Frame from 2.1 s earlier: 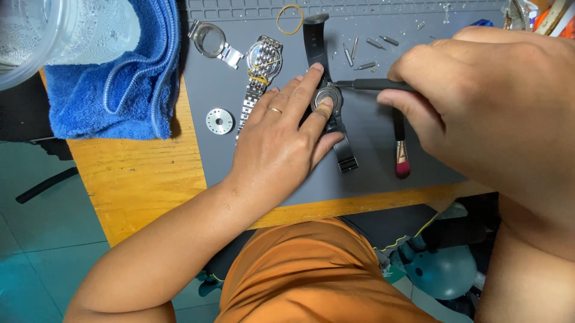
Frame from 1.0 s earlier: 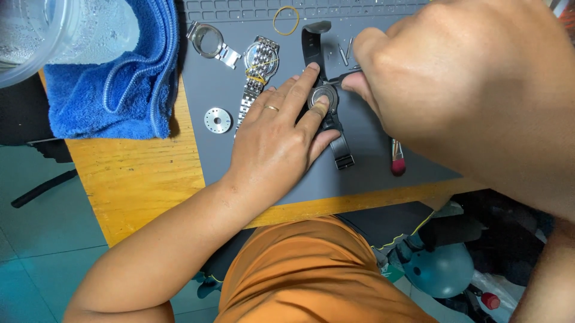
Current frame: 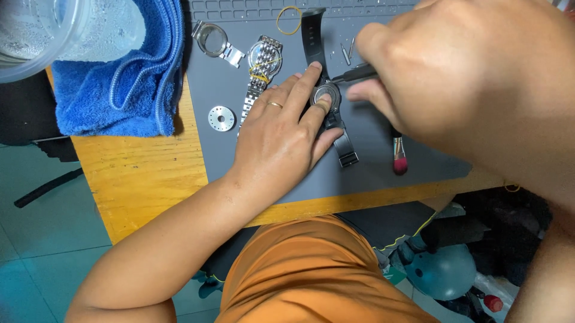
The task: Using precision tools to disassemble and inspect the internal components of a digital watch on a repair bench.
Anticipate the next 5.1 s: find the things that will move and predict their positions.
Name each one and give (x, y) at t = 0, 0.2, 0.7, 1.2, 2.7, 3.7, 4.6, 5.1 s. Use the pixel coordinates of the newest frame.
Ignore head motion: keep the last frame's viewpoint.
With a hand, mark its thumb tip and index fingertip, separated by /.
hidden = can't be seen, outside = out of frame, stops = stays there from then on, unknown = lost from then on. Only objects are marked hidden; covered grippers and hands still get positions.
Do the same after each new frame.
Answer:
black precision screwdriver: (361, 73) (344, 79) (379, 73) (388, 67) (383, 65) (396, 59) (404, 72) (389, 70)
right hand: (355, 88)/(420, 72) (359, 77)/(391, 81) (346, 76)/(385, 46) (384, 81)/(416, 58) (353, 73)/(362, 39) (383, 70)/(405, 2) (380, 85)/(409, 28) (369, 83)/(391, 30)

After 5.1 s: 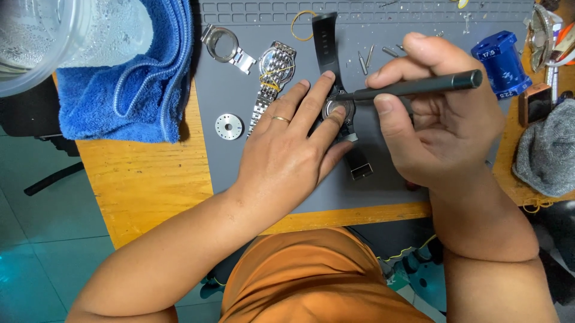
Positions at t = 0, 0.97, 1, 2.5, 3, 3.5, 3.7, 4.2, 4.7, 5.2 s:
black precision screwdriver: (411, 88) (405, 92) (404, 92) (342, 106) (324, 112) (329, 106) (333, 103) (313, 112) (311, 111) (321, 110)
left hand: (349, 142)/(340, 110) (349, 141)/(339, 109) (349, 141)/(339, 109) (346, 149)/(335, 116) (341, 153)/(332, 114) (334, 159)/(334, 111) (331, 157)/(332, 114) (328, 155)/(328, 114) stops
right hand: (387, 99)/(417, 44) (381, 102)/(410, 49) (382, 103)/(410, 50) (359, 121)/(410, 107) (386, 97)/(369, 90) (340, 106)/(394, 88) (378, 102)/(383, 91) (417, 173)/(361, 119) (393, 127)/(374, 120) (356, 119)/(380, 107)

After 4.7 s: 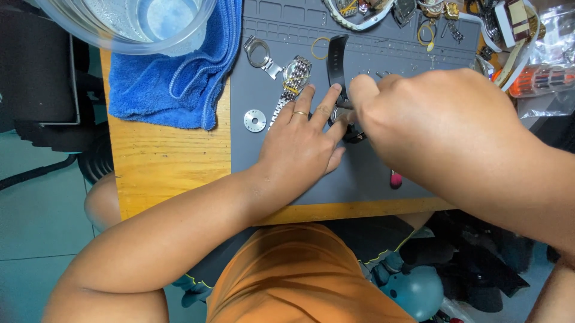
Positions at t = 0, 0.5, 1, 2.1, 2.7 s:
black precision screwdriver: (347, 104) (354, 104) (355, 103) (359, 102) (355, 103)
right hand: (408, 117)/(397, 110) (380, 111)/(400, 102) (412, 118)/(389, 104) (407, 105)/(403, 98) (406, 118)/(398, 98)

